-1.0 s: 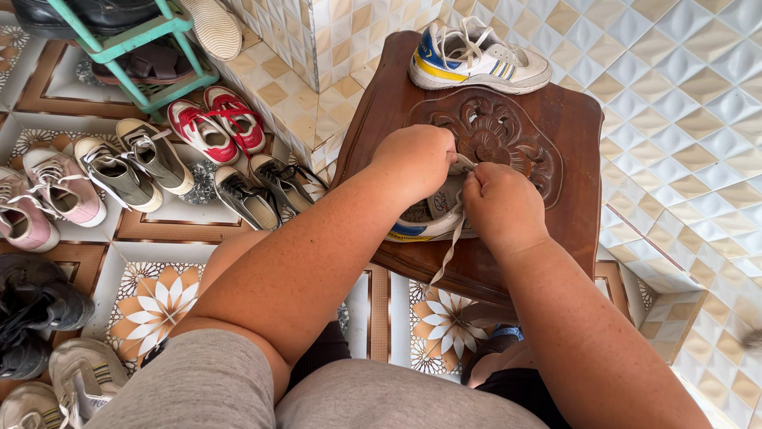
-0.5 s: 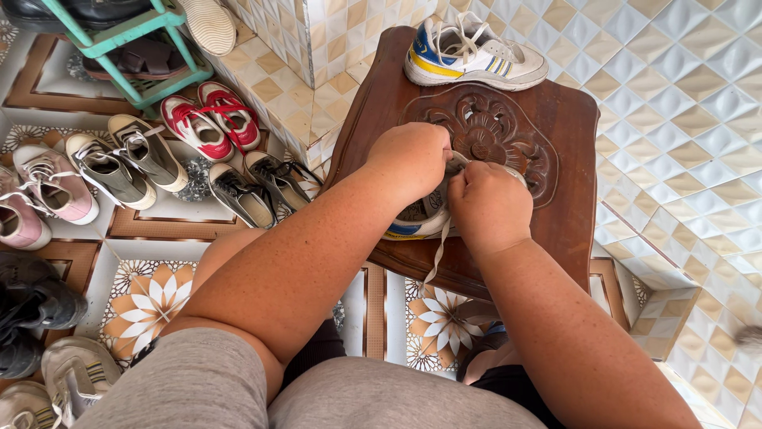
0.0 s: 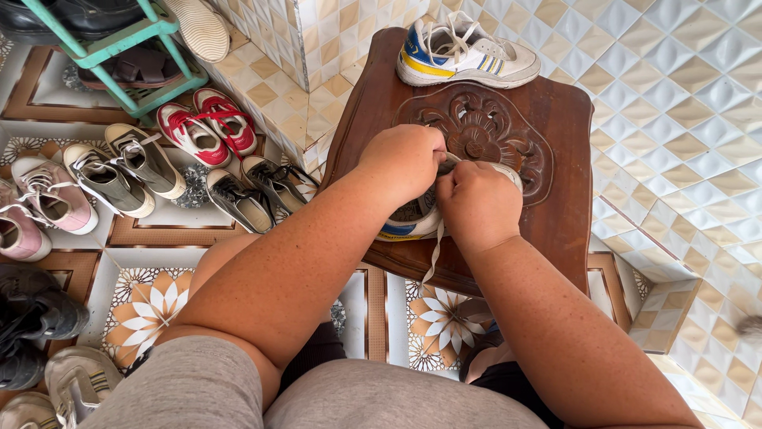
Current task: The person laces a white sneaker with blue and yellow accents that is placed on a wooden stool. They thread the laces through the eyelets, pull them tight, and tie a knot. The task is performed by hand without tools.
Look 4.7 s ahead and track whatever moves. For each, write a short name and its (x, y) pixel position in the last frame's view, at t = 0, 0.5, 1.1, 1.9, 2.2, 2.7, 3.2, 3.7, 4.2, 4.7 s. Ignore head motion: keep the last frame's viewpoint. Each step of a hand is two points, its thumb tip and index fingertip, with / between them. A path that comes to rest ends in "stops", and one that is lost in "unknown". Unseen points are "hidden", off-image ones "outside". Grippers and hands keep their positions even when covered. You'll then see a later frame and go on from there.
white sneaker with blue and yellow accents: (433, 210) (440, 208) (444, 213) (454, 215) (458, 226) (459, 223) (455, 217) (450, 221) (450, 222) (451, 212)
off-white shoelace: (442, 222) (448, 203) (462, 194) (497, 180) (505, 190) (467, 211) (457, 213) (459, 215) (458, 213) (465, 184)
left hand: (441, 155)/(438, 158) (440, 168)/(445, 164) (440, 169)/(450, 167) (446, 181)/(450, 178) (456, 181)/(457, 170) (454, 228)/(455, 210) (451, 224)/(455, 205) (458, 205)/(460, 199) (445, 206)/(453, 204) (467, 139)/(471, 137)
right hand: (450, 174)/(458, 186) (457, 176)/(461, 181) (470, 166)/(469, 164) outside outside (489, 227)/(484, 217) (478, 230)/(476, 221) (469, 225)/(471, 203) (464, 226)/(468, 206) (491, 171)/(485, 146)

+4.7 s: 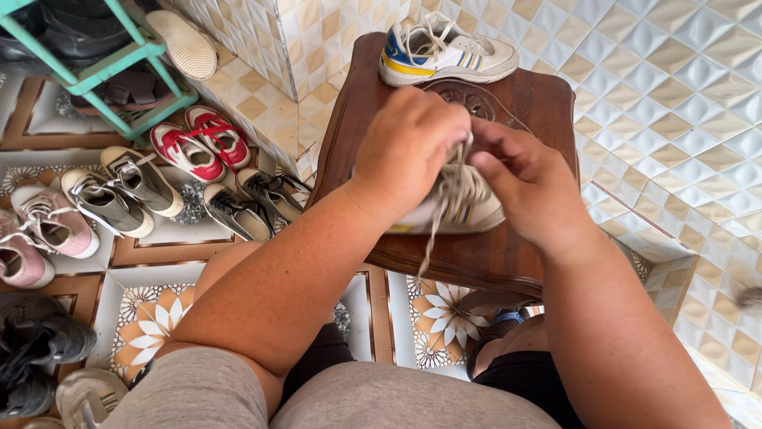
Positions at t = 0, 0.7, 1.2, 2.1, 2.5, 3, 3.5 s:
white sneaker with blue and yellow accents: (443, 205) (452, 202) (441, 209) (441, 215) (447, 209) (446, 209) (464, 204)
off-white shoelace: (454, 176) (489, 173) (455, 187) (448, 191) (447, 183) (449, 183) (479, 169)
left hand: (451, 131)/(454, 129) (442, 200)/(441, 143) (436, 167)/(432, 162) (445, 174)/(444, 170) (446, 167)/(450, 165) (439, 170)/(441, 168) (406, 43)/(409, 44)
right hand: (479, 161)/(471, 137) (646, 43)/(639, 61) (472, 179)/(469, 175) (455, 177)/(463, 179) (459, 175)/(461, 173) (459, 176)/(465, 166) (504, 214)/(513, 212)

